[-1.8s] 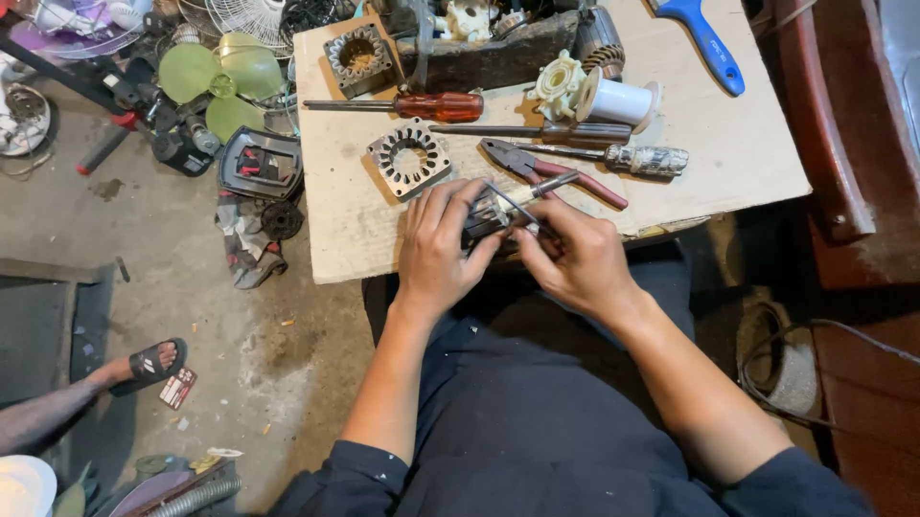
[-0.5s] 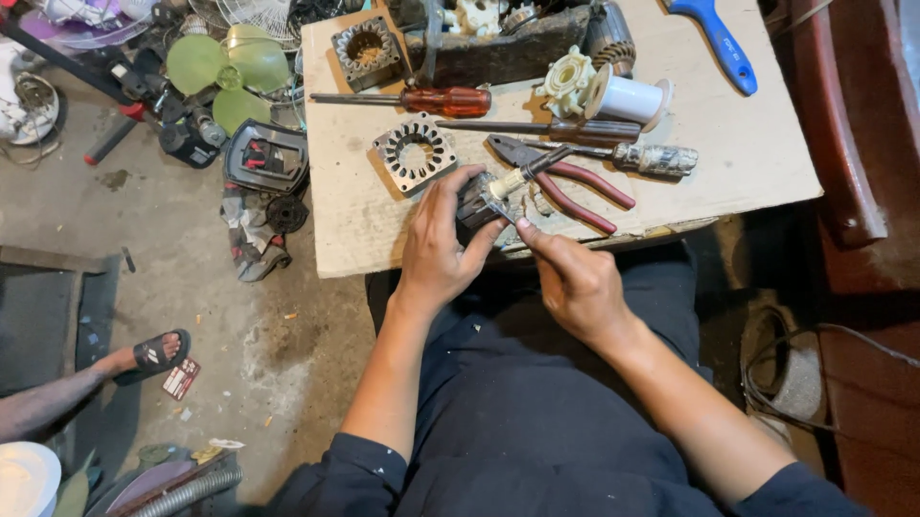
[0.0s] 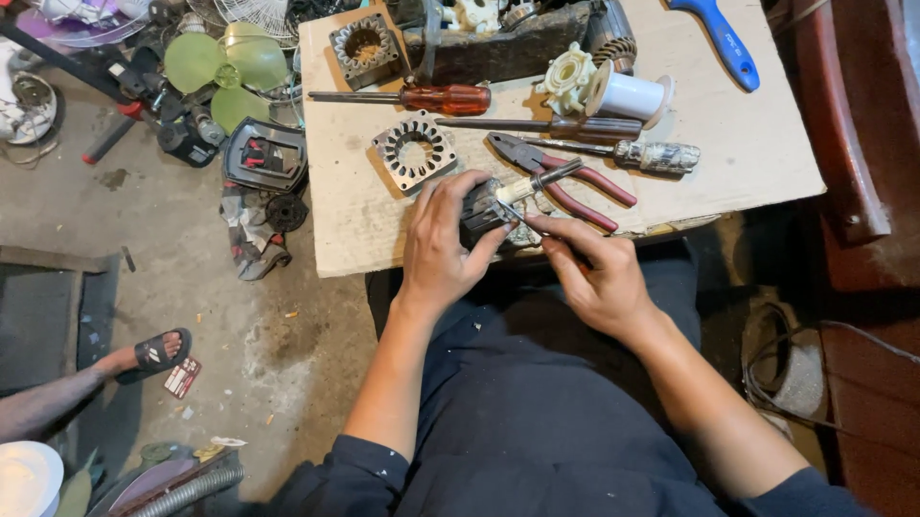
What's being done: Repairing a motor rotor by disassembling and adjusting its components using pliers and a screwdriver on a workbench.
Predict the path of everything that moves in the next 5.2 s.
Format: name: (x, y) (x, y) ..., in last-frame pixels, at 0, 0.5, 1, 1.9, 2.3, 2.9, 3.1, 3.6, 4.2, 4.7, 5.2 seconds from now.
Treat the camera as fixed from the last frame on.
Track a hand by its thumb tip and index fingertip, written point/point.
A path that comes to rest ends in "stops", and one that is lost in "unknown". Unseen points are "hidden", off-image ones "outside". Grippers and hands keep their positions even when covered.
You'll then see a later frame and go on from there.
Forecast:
motor rotor with shaft: (492, 203) (508, 214) (507, 212) (506, 215) (506, 213) (506, 214) (506, 214) (509, 215) (510, 206) (510, 206) (509, 217)
small red-handled screwdriver: (529, 227) (562, 235) (562, 235) (554, 238) (560, 238) (562, 240) (561, 240) (549, 234) (562, 232) (566, 229) (557, 227)
left hand: (510, 227)/(485, 174) (529, 237)/(509, 184) (529, 227)/(506, 186) (527, 230)/(505, 187) (529, 230)/(506, 186) (527, 229)/(505, 185) (527, 230)/(505, 188) (531, 227)/(506, 189) (532, 225)/(505, 184) (532, 226)/(505, 184) (530, 233)/(515, 189)
right hand: (543, 243)/(528, 222) (572, 241)/(558, 220) (571, 242)/(555, 224) (561, 243)/(542, 225) (571, 245)/(555, 230) (574, 248)/(558, 231) (573, 247)/(556, 230) (559, 242)/(543, 224) (573, 239)/(554, 220) (579, 232)/(562, 219) (568, 224)/(546, 222)

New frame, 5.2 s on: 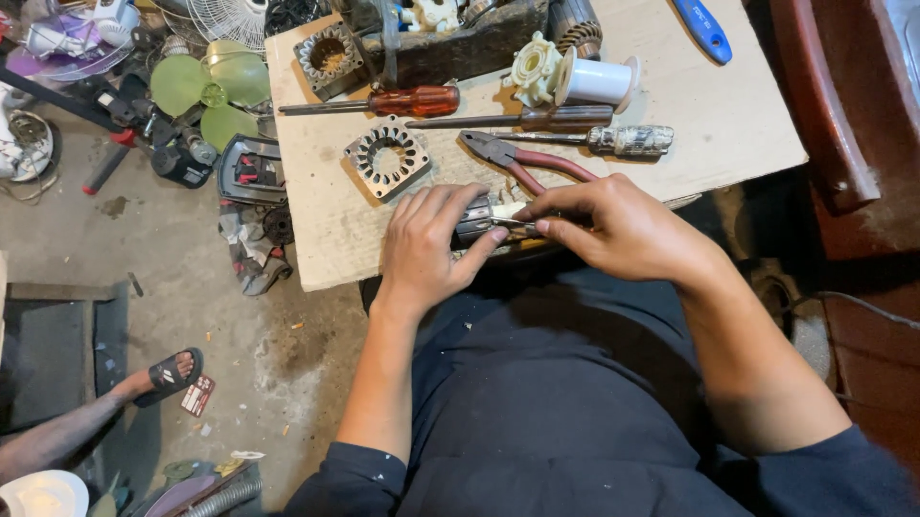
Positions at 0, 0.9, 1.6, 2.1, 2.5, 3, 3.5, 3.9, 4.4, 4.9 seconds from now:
motor rotor with shaft: (482, 217) (483, 216) (484, 209) (481, 204) (479, 200) (482, 208) (467, 213) (423, 212) (429, 206) (439, 198)
small red-handled screwdriver: (529, 224) (522, 232) (521, 233) (513, 228) (513, 226) (525, 226) (562, 194) (476, 206) (468, 219) (468, 219)
left hand: (504, 231)/(486, 188) (500, 238)/(484, 187) (500, 229)/(479, 181) (499, 218)/(470, 179) (497, 211)/(463, 174) (512, 232)/(471, 176) (495, 227)/(465, 178) (456, 225)/(404, 184) (459, 218)/(410, 178) (457, 220)/(421, 165)
right hand: (539, 220)/(518, 220) (542, 239)/(524, 229) (534, 243)/(515, 235) (526, 240)/(506, 230) (514, 232)/(495, 223) (534, 232)/(513, 212) (581, 201)/(563, 179) (501, 198)/(490, 172) (559, 195)/(552, 180) (512, 193)/(505, 180)

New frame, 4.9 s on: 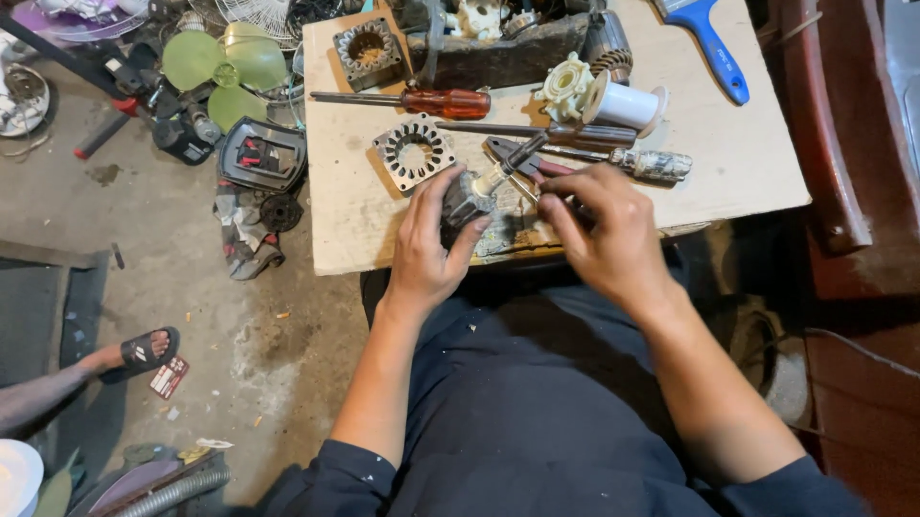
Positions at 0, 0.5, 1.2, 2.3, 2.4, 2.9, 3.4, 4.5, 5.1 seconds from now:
red-handled pliers: (532, 165) (532, 165) (532, 165) (540, 168) (539, 168) (550, 176) (559, 227) (553, 235) (552, 233)
left hand: (487, 219)/(458, 162) (496, 230)/(469, 175) (495, 228)/(465, 175) (491, 227)/(447, 178) (490, 223)/(448, 176) (486, 215)/(452, 168) (486, 209)/(468, 172) (487, 213)/(474, 171) (494, 214)/(471, 162)
right hand: (542, 198)/(536, 186) (507, 218)/(514, 221) (537, 197)/(533, 202) (576, 206)/(582, 181) (558, 207)/(577, 177) (562, 209)/(598, 220) (583, 257)/(618, 280) (570, 260)/(591, 280) (571, 259)/(592, 278)

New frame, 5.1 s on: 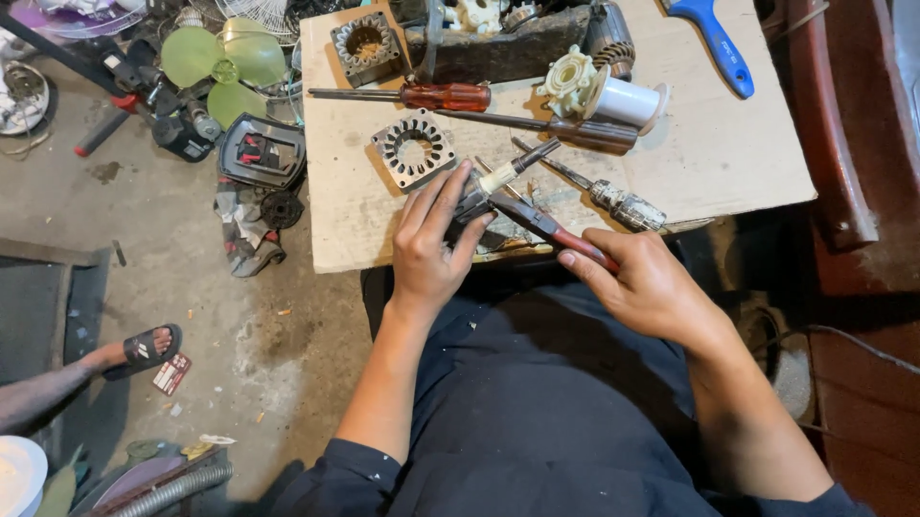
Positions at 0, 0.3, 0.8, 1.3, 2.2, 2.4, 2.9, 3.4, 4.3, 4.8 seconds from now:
motor rotor with shaft: (474, 192) (460, 192) (461, 199) (462, 203) (464, 208) (469, 211) (475, 219) (478, 219) (498, 225) (499, 229)
small red-handled screwdriver: (530, 205) (530, 205) (530, 205) (530, 205) (530, 205) (530, 205) (530, 205) (521, 173) (609, 231) (560, 243)
red-handled pliers: (552, 231) (556, 226) (583, 177) (578, 183) (571, 168) (571, 168) (543, 162) (562, 171) stops
left hand: (493, 212)/(469, 160) (477, 208)/(445, 160) (480, 217)/(446, 168) (483, 222)/(443, 172) (481, 232)/(453, 176) (487, 234)/(459, 179) (495, 237)/(476, 185) (494, 242)/(477, 190) (515, 249)/(502, 199) (516, 256)/(503, 206)
right hand: (571, 257)/(592, 276) (572, 251)/(591, 272) (598, 209)/(624, 219) (588, 211)/(600, 212) (573, 191)/(590, 160) (573, 190)/(593, 159) (540, 202)/(537, 179) (546, 187)/(539, 177) (623, 249)/(595, 224) (583, 248)/(554, 238)

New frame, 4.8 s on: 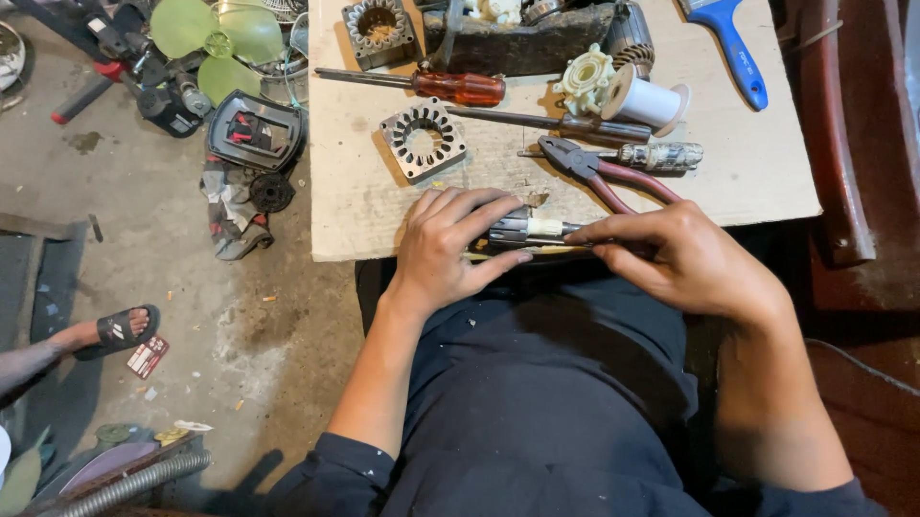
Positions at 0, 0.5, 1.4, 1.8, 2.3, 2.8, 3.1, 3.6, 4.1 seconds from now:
small red-handled screwdriver: (582, 244) (570, 240) (557, 238) (574, 242) (578, 239) (564, 240) (564, 246) stops
right hand: (601, 249)/(571, 238) (590, 228)/(563, 226) (597, 265)/(561, 238) (600, 249)/(571, 231) (604, 241)/(564, 231) (582, 221)/(552, 224) (585, 239)/(556, 229) (584, 242)/(556, 236) (580, 238)/(553, 229)

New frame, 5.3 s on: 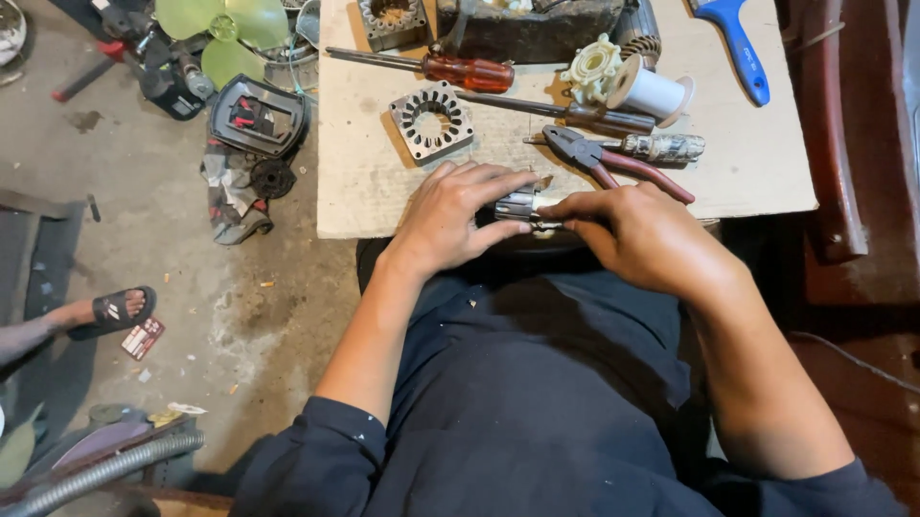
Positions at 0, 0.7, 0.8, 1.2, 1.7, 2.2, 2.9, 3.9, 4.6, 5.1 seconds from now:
motor rotor with shaft: (517, 205) (519, 199) (519, 199) (519, 201) (520, 203) (520, 201) (519, 200) (519, 204) (520, 205) (497, 172)
small red-handled screwdriver: (556, 225) (559, 218) (559, 221) (559, 220) (562, 216) (561, 217) (578, 222) (549, 221) (554, 222) (672, 162)
left hand: (530, 233)/(535, 176) (530, 226)/(532, 172) (528, 227)/(530, 173) (528, 229)/(530, 174) (529, 231)/(532, 174) (531, 230)/(536, 173) (529, 228)/(534, 174) (531, 233)/(537, 176) (532, 231)/(539, 178) (520, 201)/(482, 124)
right hand: (567, 223)/(546, 218) (567, 222)/(545, 203) (574, 226)/(550, 204) (574, 217)/(548, 204) (568, 215)/(566, 211) (575, 222)/(581, 220) (588, 217)/(567, 208) (556, 229)/(540, 220) (565, 220)/(550, 212) (681, 169)/(678, 153)

